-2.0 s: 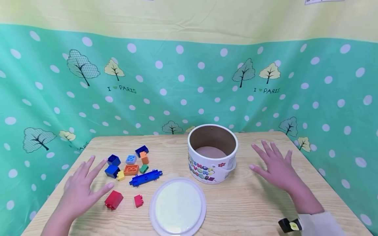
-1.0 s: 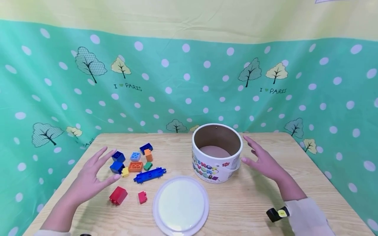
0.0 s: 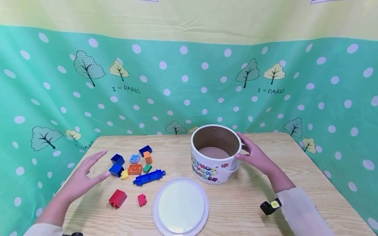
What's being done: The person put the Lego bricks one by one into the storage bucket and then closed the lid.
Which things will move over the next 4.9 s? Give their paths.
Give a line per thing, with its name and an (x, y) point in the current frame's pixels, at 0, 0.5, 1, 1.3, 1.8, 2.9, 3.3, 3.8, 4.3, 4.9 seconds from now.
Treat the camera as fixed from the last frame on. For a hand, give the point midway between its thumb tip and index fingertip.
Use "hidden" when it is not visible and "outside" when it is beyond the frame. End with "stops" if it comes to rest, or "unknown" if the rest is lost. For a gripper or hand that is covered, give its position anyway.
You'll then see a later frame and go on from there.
blue square Lego brick: (116, 170) (116, 170) (116, 170) (116, 170) (116, 171) (114, 173) (122, 167) (138, 159) (155, 153) (172, 143)
left hand: (103, 162) (103, 164) (108, 170) (112, 171) (114, 173) (108, 174) (116, 167) (132, 161) (149, 154) (166, 144)

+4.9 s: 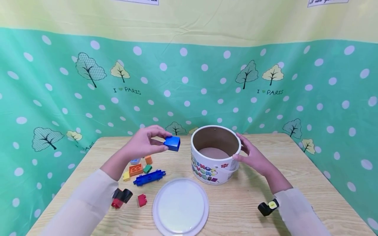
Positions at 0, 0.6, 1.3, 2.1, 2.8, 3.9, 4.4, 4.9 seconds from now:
blue square Lego brick: (172, 143) (184, 136) (202, 131) (216, 130) (216, 132) (219, 157) stops
left hand: (167, 144) (179, 135) (198, 129) (213, 127) (213, 128) (203, 130) (198, 134) (187, 137)

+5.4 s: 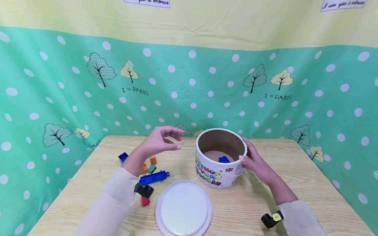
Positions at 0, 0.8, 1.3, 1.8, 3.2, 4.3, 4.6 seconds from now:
large red Lego brick: (121, 196) (121, 196) (121, 196) (121, 196) (122, 198) (128, 189) (132, 183)
left hand: (180, 141) (153, 155) (140, 167) (131, 177) (120, 199) (125, 190) (129, 184)

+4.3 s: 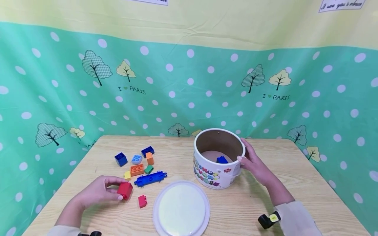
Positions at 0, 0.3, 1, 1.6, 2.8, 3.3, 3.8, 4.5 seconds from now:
large red Lego brick: (125, 191) (129, 184) (143, 177) (158, 172) (187, 146) (198, 138) (209, 132) (220, 125)
left hand: (122, 192) (126, 185) (141, 178) (155, 173) (186, 147) (197, 138) (208, 131) (220, 124)

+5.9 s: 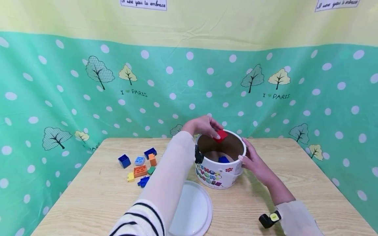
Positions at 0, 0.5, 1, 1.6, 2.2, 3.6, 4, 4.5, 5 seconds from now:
left hand: (220, 134) (216, 133) (206, 132) (191, 137) (179, 147) (153, 169) (148, 176) (142, 189) (142, 198)

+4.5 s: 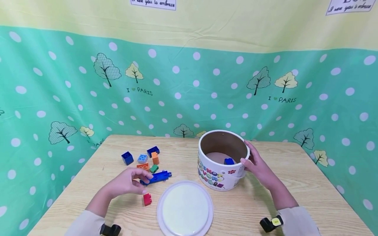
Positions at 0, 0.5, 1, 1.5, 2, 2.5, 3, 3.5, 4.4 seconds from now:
small red Lego brick: (147, 199) (147, 199) (147, 202) (145, 205) (148, 196) (157, 185) (163, 176) (170, 171) (184, 162)
left hand: (145, 187) (145, 196) (145, 203) (143, 207) (144, 198) (151, 187) (158, 178) (165, 172) (182, 163)

